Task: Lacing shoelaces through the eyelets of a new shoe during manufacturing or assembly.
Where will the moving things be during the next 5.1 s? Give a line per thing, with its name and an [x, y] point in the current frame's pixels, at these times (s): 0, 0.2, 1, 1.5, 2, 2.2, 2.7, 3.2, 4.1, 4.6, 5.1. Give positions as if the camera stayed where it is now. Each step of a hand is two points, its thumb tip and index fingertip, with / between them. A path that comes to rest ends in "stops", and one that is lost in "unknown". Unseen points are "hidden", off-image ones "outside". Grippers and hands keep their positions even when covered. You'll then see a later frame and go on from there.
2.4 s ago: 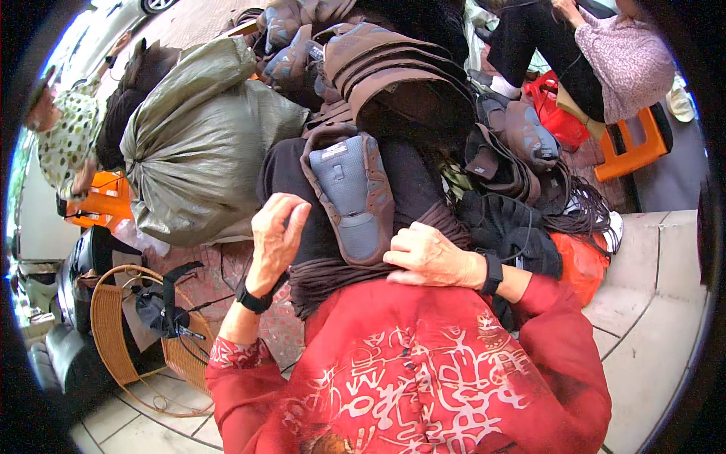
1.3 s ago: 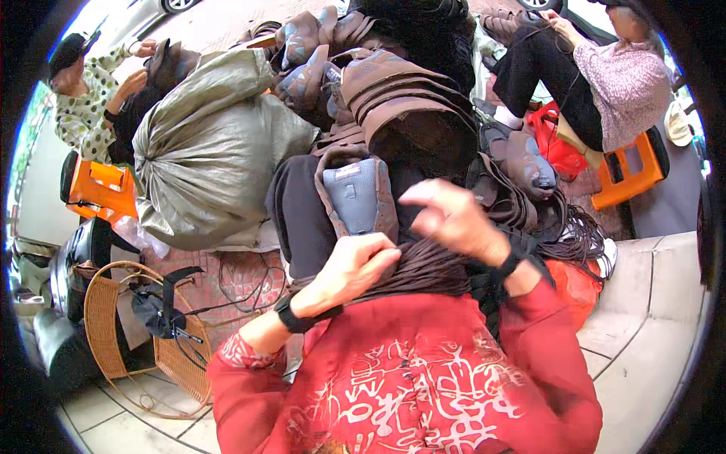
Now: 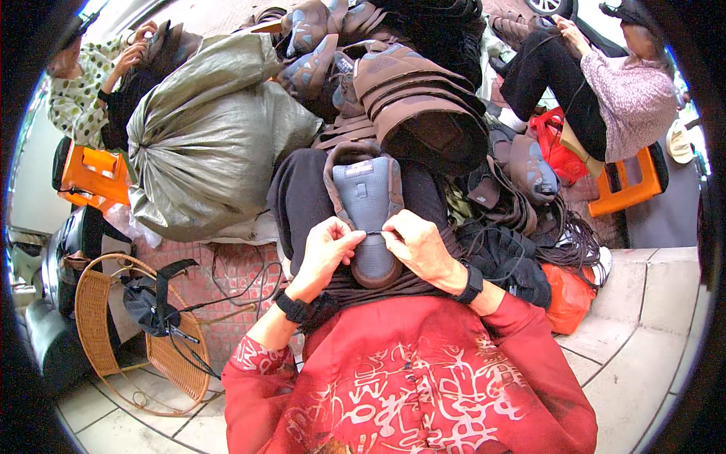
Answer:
dark brown shoelace: [373, 233] [373, 233] [374, 235] [371, 233] [370, 234] [365, 235] [366, 235] [362, 237] [350, 236] [364, 234] [383, 234]
right hand: [389, 235]/[389, 229] [386, 233]/[389, 232] [386, 236]/[389, 234] [384, 230]/[386, 228] [386, 237]/[385, 230] [381, 238]/[381, 234] [383, 237]/[383, 233] [375, 237]/[372, 231] [391, 248]/[399, 252] [394, 235]/[400, 241] [584, 231]/[585, 235]

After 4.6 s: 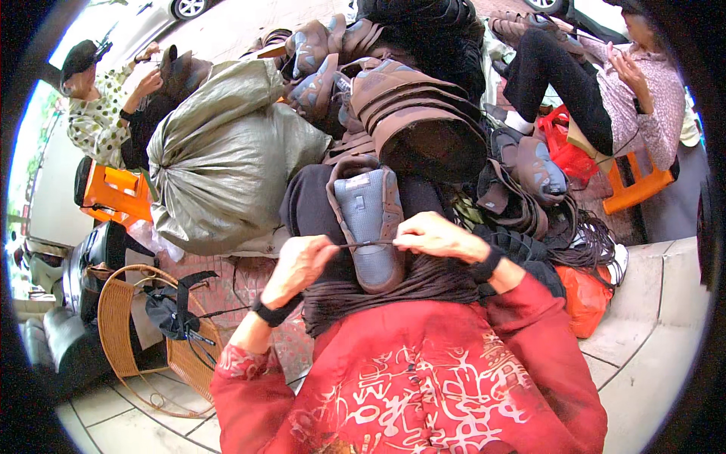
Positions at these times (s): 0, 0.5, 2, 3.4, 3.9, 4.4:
dark brown shoelace: [368, 243] [379, 240] [372, 244] [394, 234] [395, 233] [394, 228]
left hand: [336, 249]/[328, 251] [172, 319]/[173, 316] [130, 271]/[126, 256] [392, 224]/[392, 229] [392, 219]/[396, 221] [387, 230]/[392, 224]
right hand: [395, 243]/[403, 249] [591, 228]/[592, 232] [498, 201]/[493, 194] [401, 239]/[403, 239] [401, 239]/[399, 231] [400, 236]/[401, 220]

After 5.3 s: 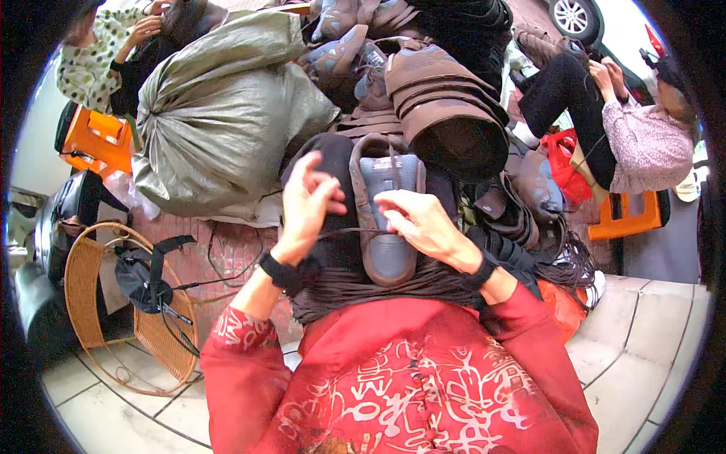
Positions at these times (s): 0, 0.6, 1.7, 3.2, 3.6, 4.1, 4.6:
dark brown shoelace: [372, 230] [374, 233] [383, 233] [360, 167] [359, 176] [369, 207] [468, 165]
left hand: [334, 180]/[323, 156] [370, 233]/[369, 237] [364, 230]/[361, 212] [358, 100]/[366, 97] [355, 94]/[363, 97] [390, 285]/[405, 271] [394, 291]/[412, 268]
right hand: [387, 217]/[382, 203] [384, 221]/[383, 217] [388, 195]/[389, 192] [368, 107]/[364, 109] [363, 117]/[355, 134] [360, 146]/[358, 165] unknown

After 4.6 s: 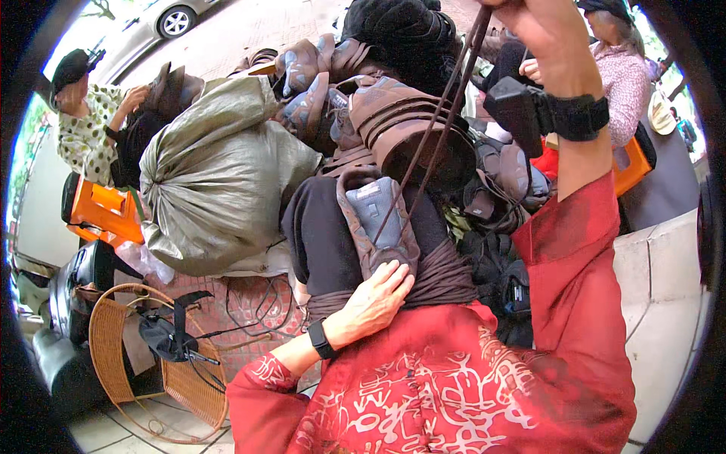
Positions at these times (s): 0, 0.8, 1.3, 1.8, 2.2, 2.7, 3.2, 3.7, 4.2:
dark brown shoelace: [420, 165] [419, 139] [441, 136] [397, 167] [394, 172] [396, 176] [397, 173] [392, 173] [389, 178]
left hand: [402, 303]/[413, 277] [401, 260]/[402, 254] [402, 261]/[401, 253] [367, 272]/[360, 255] [366, 266]/[360, 250] [362, 257]/[358, 250] [360, 251]/[359, 245] [367, 265]/[362, 262] [361, 261]/[352, 264]

